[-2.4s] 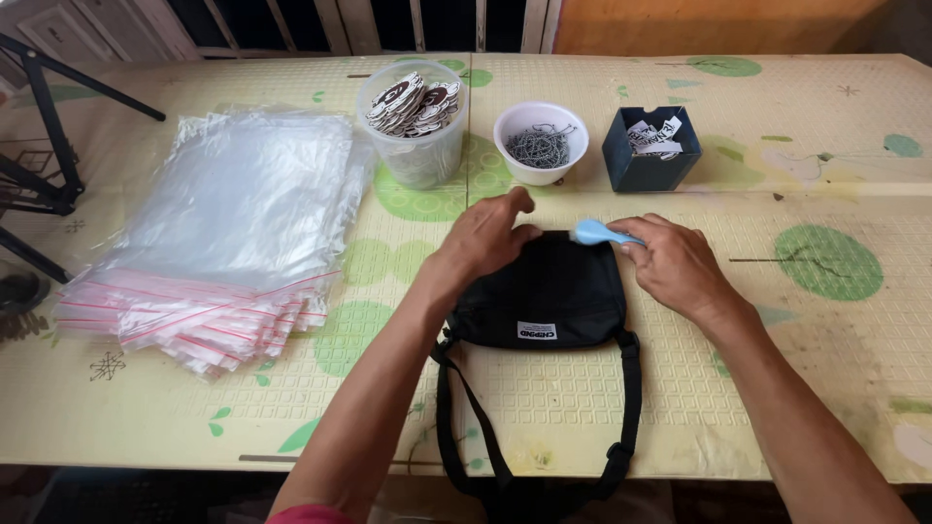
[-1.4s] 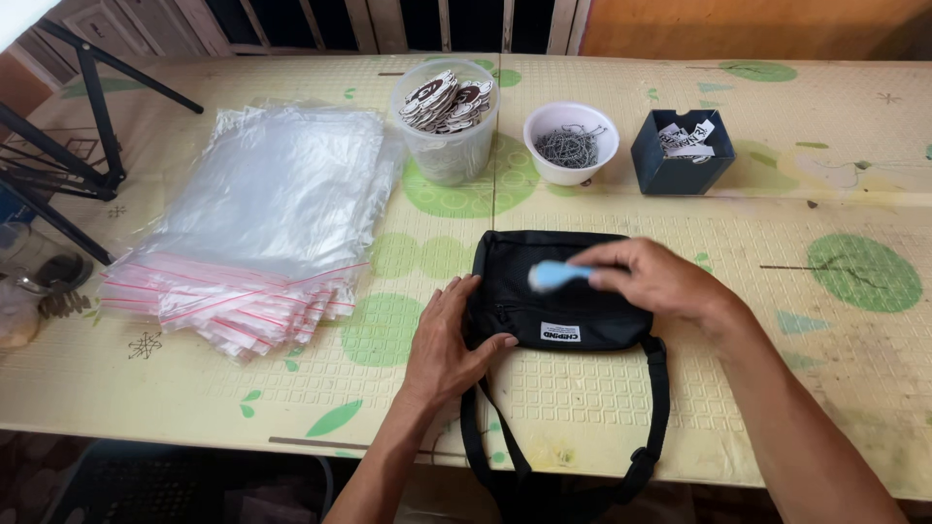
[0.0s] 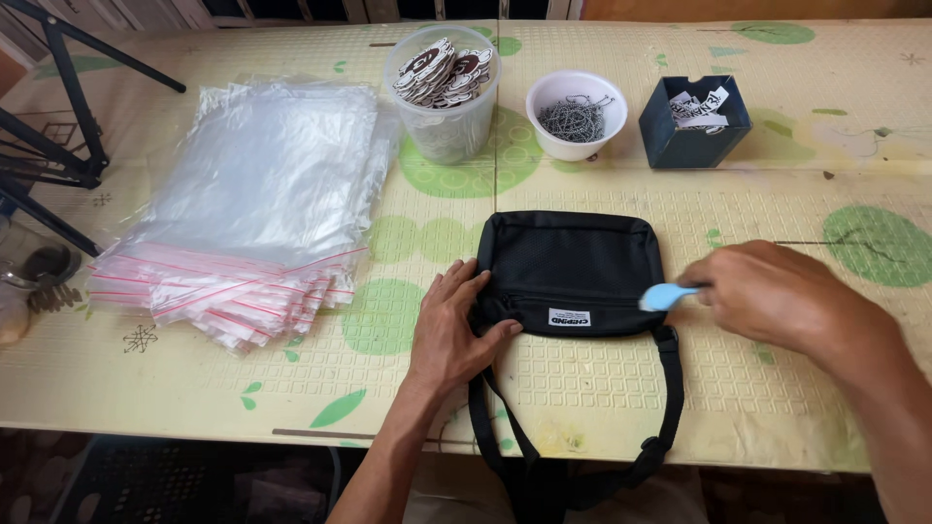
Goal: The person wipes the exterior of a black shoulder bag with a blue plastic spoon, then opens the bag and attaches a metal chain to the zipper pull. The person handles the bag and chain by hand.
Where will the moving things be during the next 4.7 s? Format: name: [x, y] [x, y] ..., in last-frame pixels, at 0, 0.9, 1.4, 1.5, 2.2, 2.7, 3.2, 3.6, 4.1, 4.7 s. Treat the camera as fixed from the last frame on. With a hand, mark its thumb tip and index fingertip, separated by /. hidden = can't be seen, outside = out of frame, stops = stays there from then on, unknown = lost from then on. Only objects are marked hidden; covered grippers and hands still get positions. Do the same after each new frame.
blue plastic spoon-shaped brush: [693, 293] [562, 280] [547, 304] [585, 315] [718, 296] [582, 345] [661, 345] [614, 330] [526, 245] [541, 247]
left hand: [519, 326]/[487, 272] [523, 335]/[485, 266] [524, 330]/[492, 270] [525, 329]/[493, 272] [513, 320]/[495, 276] [464, 309]/[491, 288] [477, 311]/[495, 289] [496, 325]/[464, 313] [485, 334]/[468, 327] [498, 287]/[481, 288]
right hand: [707, 299]/[678, 300] [563, 293]/[544, 277] [548, 310]/[529, 301] [593, 316]/[572, 310] [725, 309]/[705, 277] [590, 361]/[568, 328] [679, 355]/[661, 339] [627, 345]/[603, 319] [527, 253]/[511, 230] [543, 254]/[532, 227]

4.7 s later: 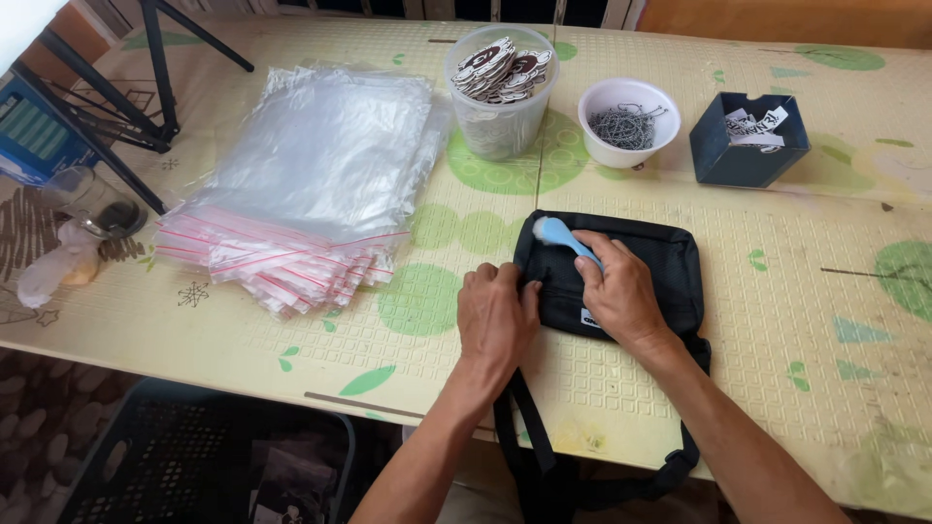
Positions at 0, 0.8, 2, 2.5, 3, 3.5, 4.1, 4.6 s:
blue plastic spoon-shaped brush: [580, 249] [576, 210] [585, 207] [740, 218] [732, 290] [676, 312] [569, 339] [565, 338]
left hand: [534, 284]/[517, 283] [527, 293]/[523, 298] [540, 255]/[544, 255] [537, 256]/[546, 249] [578, 247]/[551, 233] [565, 241]/[549, 237] [516, 303]/[542, 281] [502, 318]/[520, 295]
right hand: [582, 256]/[573, 229] [575, 209]/[563, 201] [579, 203]/[566, 199] [743, 222]/[728, 219] [736, 296]/[714, 282] [677, 322]/[662, 295] [567, 341]/[554, 325] [569, 340]/[547, 325]

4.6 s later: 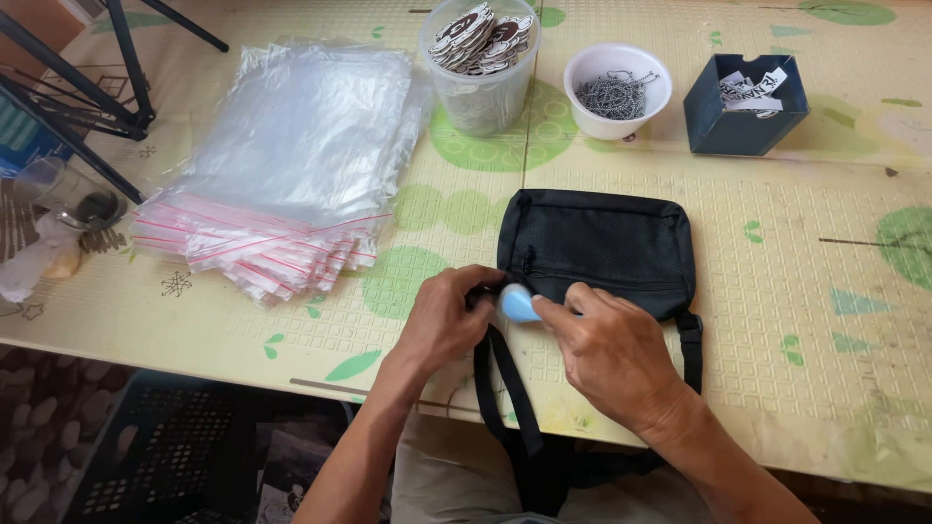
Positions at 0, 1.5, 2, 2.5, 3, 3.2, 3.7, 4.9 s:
blue plastic spoon-shaped brush: [549, 319] [528, 312] [541, 284] [555, 274] [558, 275] [542, 282] [552, 309] [532, 306]
left hand: [486, 300]/[504, 276] [464, 289]/[496, 269] [464, 282]/[495, 266] [495, 296]/[488, 293] [512, 293]/[494, 285] [512, 297]/[484, 283] [503, 305]/[482, 282] [511, 308]/[499, 287]
right hand: [553, 321]/[531, 306] [528, 319]/[513, 308] [545, 290]/[537, 267] [557, 279]/[544, 260] [557, 278]/[544, 259] [540, 289]/[524, 264] [550, 322]/[538, 291] [536, 311]/[512, 293]

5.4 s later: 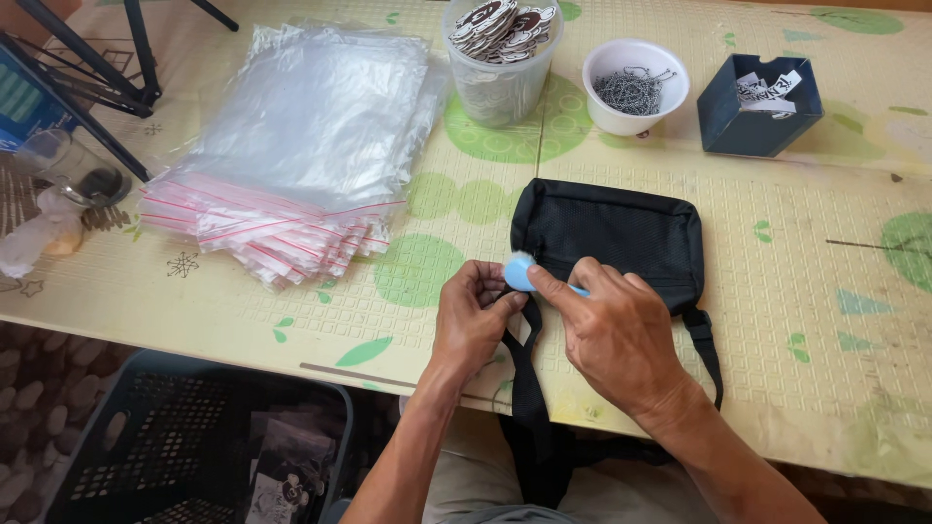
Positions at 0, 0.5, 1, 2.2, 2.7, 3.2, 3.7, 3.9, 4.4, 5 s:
blue plastic spoon-shaped brush: [553, 284] [585, 299] [588, 288] [546, 300] [631, 306] [766, 326] [785, 337] [765, 355] [734, 336] [748, 365]
left hand: [523, 295]/[508, 278] [526, 301]/[505, 274] [508, 297]/[505, 271] [483, 283]/[490, 268] [488, 287]/[489, 268] [652, 289]/[667, 282] [706, 318]/[694, 308] [689, 303]/[696, 311] [722, 291]/[696, 285] [753, 253]/[718, 311]
right hand: [559, 296]/[528, 272] [601, 319]/[552, 286] [590, 292]/[568, 271] [549, 308]/[517, 287] [632, 322]/[622, 284] [764, 342]/[765, 302] [781, 351]/[788, 312] [762, 371]/[762, 329] [747, 354]/[728, 312] [748, 378]/[731, 344]

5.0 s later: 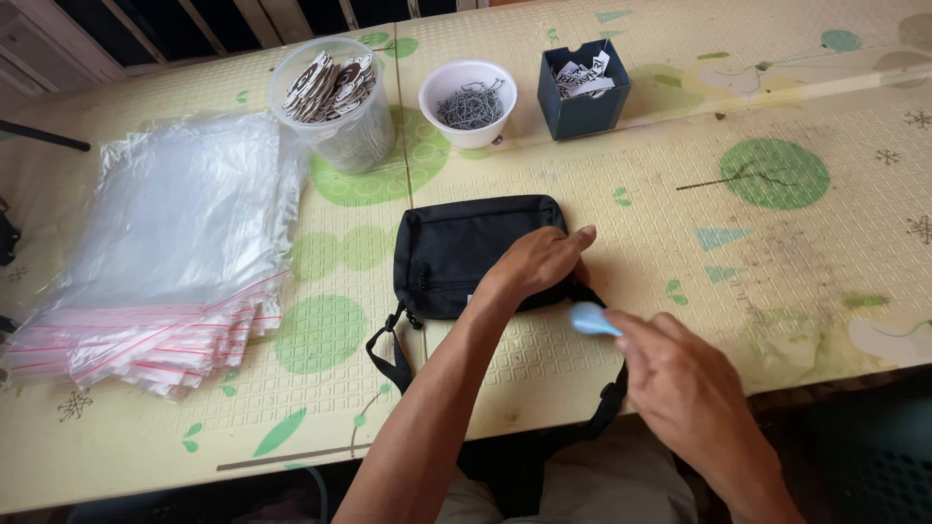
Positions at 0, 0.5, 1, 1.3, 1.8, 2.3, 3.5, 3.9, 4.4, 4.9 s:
black shoulder bag: [485, 256] [486, 257] [489, 254] [485, 253] [486, 255] [484, 255] [483, 256] [489, 257] [496, 274] [497, 275]
blue plastic spoon-shaped brush: [622, 330] [657, 302] [596, 292] [612, 290] [600, 294] [596, 300] [624, 334] [634, 351] [579, 326] [461, 369]
left hand: [594, 229]/[589, 287] [576, 323]/[568, 318] [544, 292]/[549, 292] [542, 288]/[544, 291] [547, 290]/[545, 294] [544, 290]/[545, 291] [545, 313]/[552, 275] [506, 295]/[497, 304] [513, 289]/[503, 292] [517, 285]/[491, 293]
right hand: [623, 343]/[605, 315] [655, 312]/[647, 279] [595, 301]/[576, 278] [613, 297]/[595, 273] [607, 304]/[587, 281] [608, 309]/[585, 285] [625, 352]/[607, 317] [640, 368]/[618, 334] [580, 343]/[571, 307] [474, 393]/[454, 345]

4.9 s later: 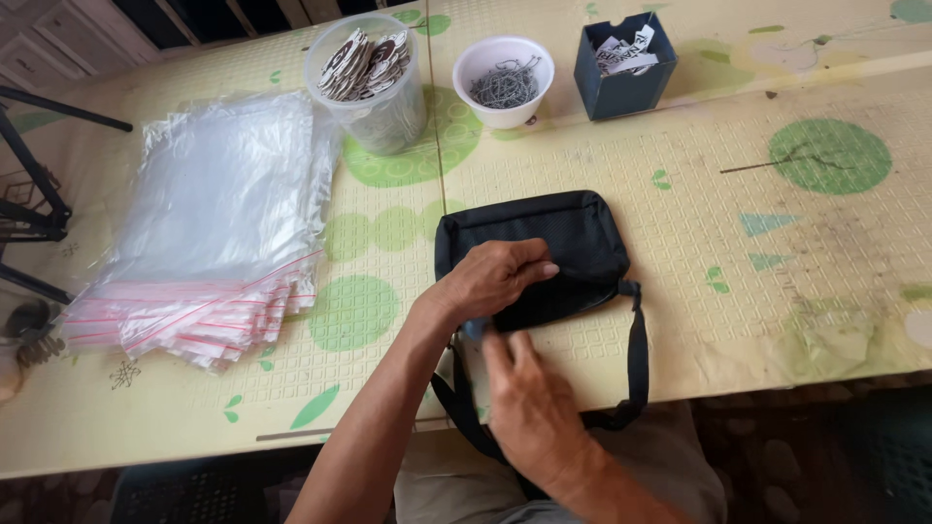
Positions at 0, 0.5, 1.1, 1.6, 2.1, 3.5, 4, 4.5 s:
blue plastic spoon-shaped brush: [495, 351] [646, 344] [504, 339] [676, 297] [680, 211] [694, 219] stops
left hand: [552, 269]/[525, 276] [549, 283]/[524, 288] [487, 226]/[534, 258] [590, 337]/[565, 292] [580, 330]/[571, 288] [525, 209]/[548, 251] [478, 198]/[528, 226] [486, 203]/[530, 231]
right hand: [506, 375]/[486, 327] [656, 371]/[641, 328] [519, 355]/[488, 326] [675, 308]/[662, 277] [679, 220]/[680, 184] [455, 330]/[471, 326] [451, 330]/[460, 333] [458, 335]/[462, 327]

